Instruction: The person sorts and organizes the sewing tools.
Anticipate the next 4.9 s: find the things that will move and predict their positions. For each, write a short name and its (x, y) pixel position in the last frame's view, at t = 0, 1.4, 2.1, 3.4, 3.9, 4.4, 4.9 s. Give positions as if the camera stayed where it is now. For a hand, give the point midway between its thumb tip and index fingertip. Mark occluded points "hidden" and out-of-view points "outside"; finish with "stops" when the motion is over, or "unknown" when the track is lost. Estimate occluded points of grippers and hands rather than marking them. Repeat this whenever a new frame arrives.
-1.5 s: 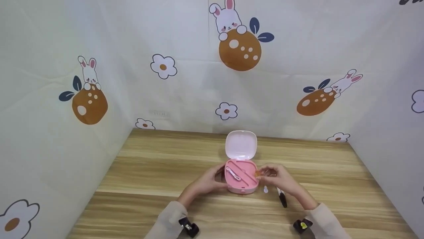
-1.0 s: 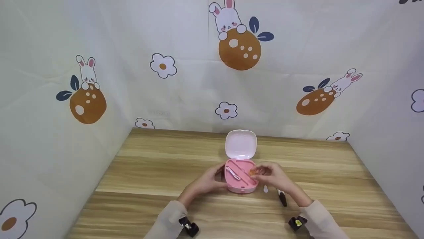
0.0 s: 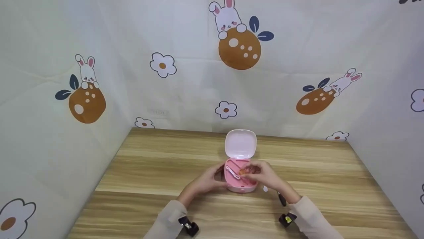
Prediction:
orange thimble ring: (242, 172) (233, 176) stops
right hand: (240, 176) (230, 181) (229, 182) (237, 180) (246, 177) (255, 175) (264, 176)

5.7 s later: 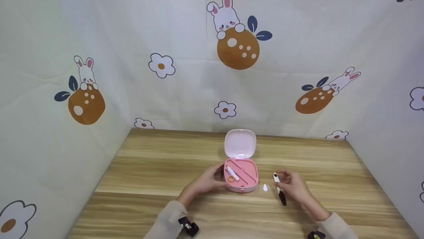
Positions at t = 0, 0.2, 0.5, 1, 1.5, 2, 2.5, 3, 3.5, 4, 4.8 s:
white and black thread snips: (280, 189) (280, 190) (280, 189) (281, 189) (282, 186) (281, 178) (280, 174) (278, 171) (267, 167) (259, 165) (248, 166)
right hand: (273, 181) (273, 182) (273, 185) (274, 186) (274, 184) (273, 179) (275, 177) (273, 173) (265, 171) (256, 169) (245, 169)

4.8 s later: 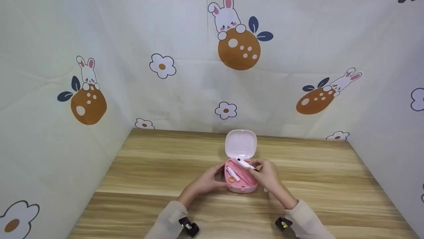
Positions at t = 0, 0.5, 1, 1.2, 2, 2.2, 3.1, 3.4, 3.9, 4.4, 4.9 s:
white and black thread snips: (248, 166) (243, 167) (242, 168) (242, 169) stops
right hand: (246, 170) (240, 172) (239, 174) (240, 174) (244, 177) (243, 177) (251, 176) (256, 177) (262, 183) (263, 186) (263, 186)

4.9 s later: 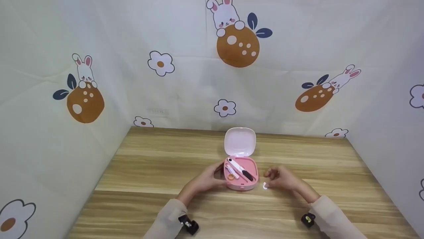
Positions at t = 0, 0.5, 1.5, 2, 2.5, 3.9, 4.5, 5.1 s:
small white needle threader: (265, 186) (265, 186) (265, 187) (265, 182) (266, 178) (260, 165) (253, 162) (250, 164)
right hand: (262, 184) (264, 183) (266, 187) (267, 186) (267, 182) (262, 166) (256, 164) (251, 165)

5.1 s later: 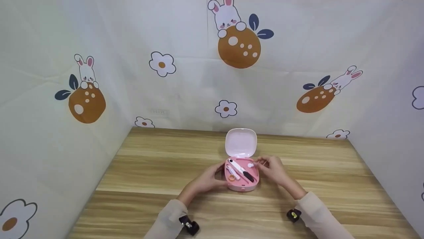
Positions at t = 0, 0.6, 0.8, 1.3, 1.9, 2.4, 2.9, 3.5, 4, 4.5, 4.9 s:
left hand: (227, 173) (227, 174) (227, 174) (227, 174) (226, 172) (223, 160) (226, 144) (231, 140) (233, 142) stops
right hand: (252, 166) (254, 168) (253, 168) (251, 169) (251, 168) (254, 162) (255, 145) (251, 138) (252, 140) (253, 144) (254, 144)

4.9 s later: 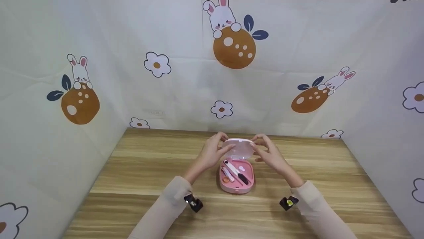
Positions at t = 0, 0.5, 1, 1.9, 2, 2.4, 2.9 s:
pink sewing case with hinged lid: (237, 166) (237, 168) (237, 171) (237, 174) stops
left hand: (229, 145) (228, 148) (228, 156) (227, 169) (227, 170) (227, 173) (227, 174)
right hand: (249, 144) (249, 148) (247, 156) (243, 169) (244, 170) (243, 173) (243, 174)

